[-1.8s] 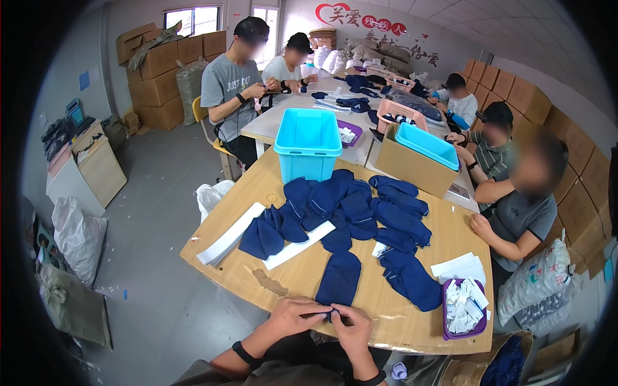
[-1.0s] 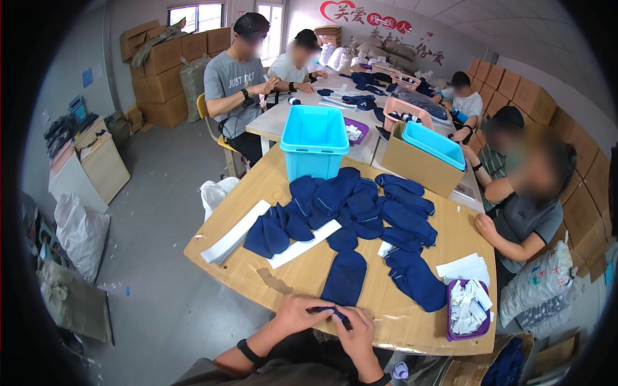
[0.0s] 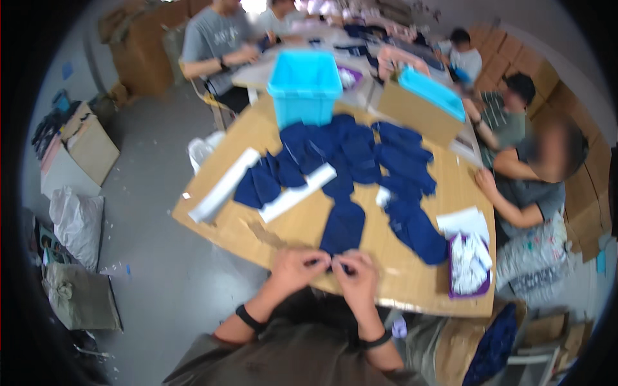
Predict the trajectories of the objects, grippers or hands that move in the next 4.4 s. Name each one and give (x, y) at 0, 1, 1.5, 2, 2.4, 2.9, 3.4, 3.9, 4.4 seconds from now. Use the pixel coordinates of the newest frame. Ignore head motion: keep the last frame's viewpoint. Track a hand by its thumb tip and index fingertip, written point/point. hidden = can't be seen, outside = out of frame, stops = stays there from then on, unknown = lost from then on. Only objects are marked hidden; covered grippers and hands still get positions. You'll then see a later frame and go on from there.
navy blue sock: (342, 236) (341, 233) (337, 234) (336, 235) (335, 235) (336, 233) (336, 235) (332, 238) (330, 242)
left hand: (326, 261)/(324, 257) (327, 258)/(323, 253) (323, 257)/(324, 255) (319, 271)/(327, 258) (324, 265)/(326, 255) (330, 257)/(325, 251) (332, 255)/(326, 253) (321, 270)/(326, 264) (319, 272)/(325, 262)

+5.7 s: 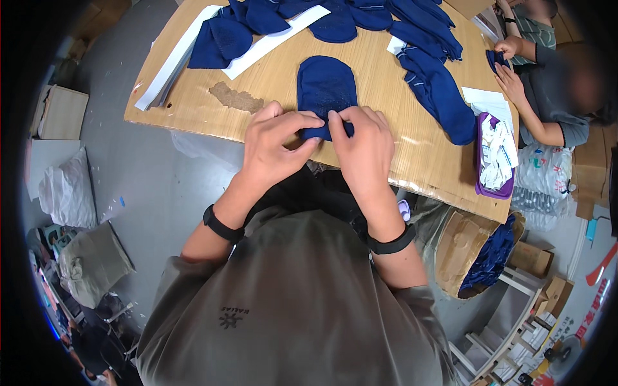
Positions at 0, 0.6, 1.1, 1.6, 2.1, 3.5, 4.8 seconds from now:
navy blue sock: (326, 96) (333, 96) (337, 97) (337, 97) (339, 107) (336, 103) (333, 110)
left hand: (310, 139)/(316, 122) (320, 130)/(320, 116) (323, 118)/(316, 116) (322, 127)/(324, 116) (324, 143)/(327, 135) (332, 128)/(329, 113) unknown
right hand: (337, 118)/(343, 122) (341, 129)/(347, 123) (339, 123)/(348, 127) (343, 118)/(349, 122) (343, 141)/(339, 130) stops

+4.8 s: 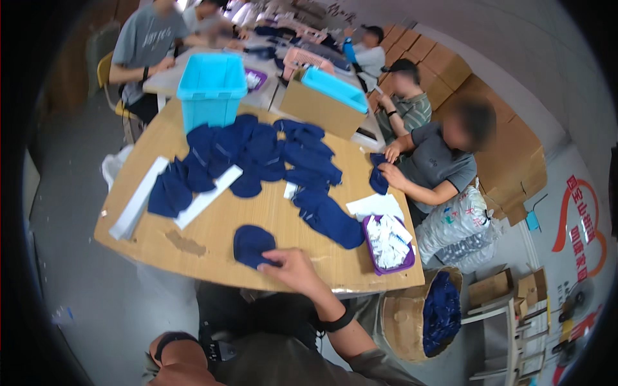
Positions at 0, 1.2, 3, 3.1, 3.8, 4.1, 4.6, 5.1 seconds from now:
navy blue sock: (254, 247) (256, 243) (252, 275) (253, 276) (266, 292) (265, 286) (279, 284) (280, 283)
right hand: (262, 267)/(267, 254) (267, 266)/(269, 256) (263, 299)/(260, 284) (263, 302)/(260, 286) (269, 317)/(258, 303) (268, 307)/(263, 300) (275, 301)/(272, 276) (278, 293)/(275, 285)

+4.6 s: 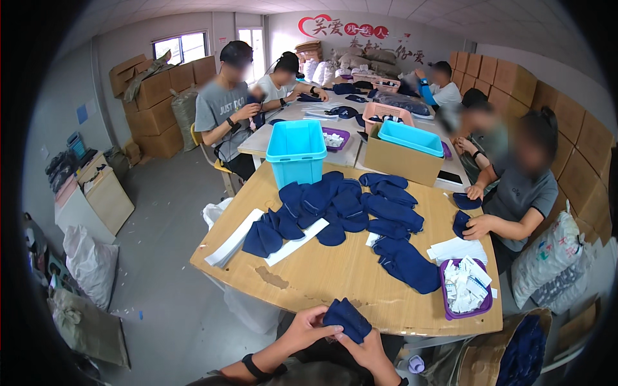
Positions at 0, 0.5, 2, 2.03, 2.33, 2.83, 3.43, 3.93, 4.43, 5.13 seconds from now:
navy blue sock: (347, 320) (348, 320) (347, 309) (347, 308) (346, 303) (348, 303) (352, 304) (347, 310) (350, 313) (340, 322)
left hand: (338, 328)/(341, 316) (339, 323)/(342, 321) (340, 315)/(342, 306) (342, 317)/(343, 306) (341, 315)/(343, 305) (341, 308)/(344, 302) (346, 314)/(349, 303) (341, 309)/(346, 305) (343, 313)/(346, 309) (335, 316)/(339, 313)
right hand: (338, 334)/(341, 313) (344, 329)/(343, 321) (347, 318)/(345, 312) (348, 318)/(346, 312) (347, 314)/(344, 311) (349, 311)/(349, 305) (353, 312)/(352, 306) (349, 312)/(355, 304) (348, 319)/(353, 312) (339, 326)/(346, 313)

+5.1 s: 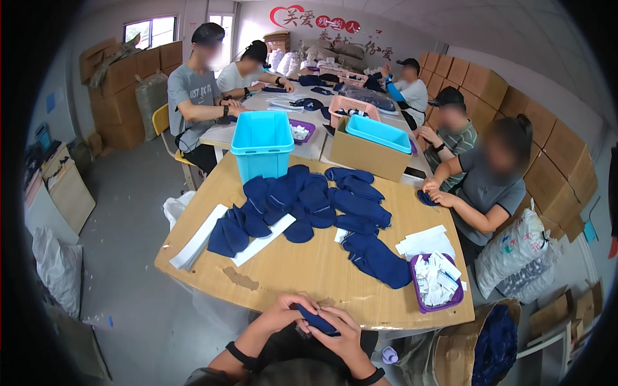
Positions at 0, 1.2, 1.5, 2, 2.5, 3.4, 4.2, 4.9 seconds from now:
navy blue sock: (315, 320) (303, 341) (293, 348) (296, 346) (282, 338) (244, 332) (242, 336) (248, 335)
white paper strip: (264, 240) (264, 240) (264, 240) (264, 240) (264, 240) (267, 241) (294, 251) (290, 254)
left hand: (309, 314)/(313, 311) (299, 338)/(301, 332) (289, 346)/(291, 340) (298, 356)/(299, 336) (287, 346)/(285, 327) (247, 343)/(243, 325) (244, 348)/(239, 330) (249, 345)/(243, 327)
right hand: (314, 325)/(321, 311) (302, 342)/(307, 328) (293, 352)/(298, 338) (301, 351)/(301, 341) (292, 333)/(288, 329) (280, 228)/(302, 214) (295, 237)/(309, 219) (287, 238)/(295, 228)

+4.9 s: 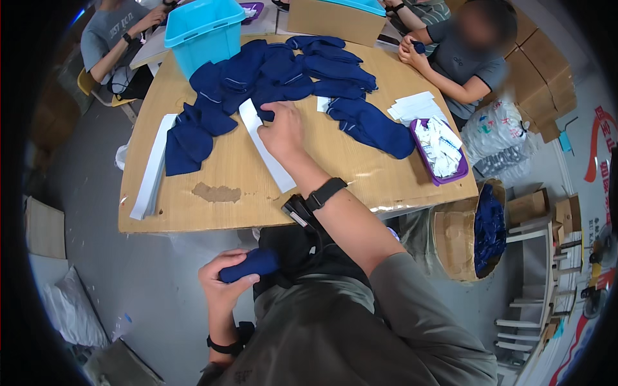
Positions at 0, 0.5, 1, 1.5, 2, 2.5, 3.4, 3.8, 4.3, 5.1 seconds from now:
navy blue sock: (249, 265) (247, 257) (249, 266) (268, 264) (261, 276) (251, 273) (262, 202) stops
white paper strip: (265, 145) (248, 159) (279, 191) (298, 193) (330, 121) (281, 157) stops
left hand: (255, 278)/(240, 259) (256, 270)/(242, 252) (247, 274)/(246, 256) (263, 268)/(264, 236) (255, 283)/(252, 247) (251, 279)/(244, 249) (265, 210)/(264, 182) (264, 212)/(264, 188) (260, 217)/(261, 197) (261, 213)/(261, 195)
right hand: (256, 128)/(263, 113) (251, 171)/(244, 149) (294, 231)/(279, 201) (315, 210)/(305, 185) (322, 131)/(340, 103) (296, 149)/(294, 130) (335, 149)/(324, 143) (328, 159)/(319, 157) (318, 168)/(308, 165) (316, 169)/(308, 165)

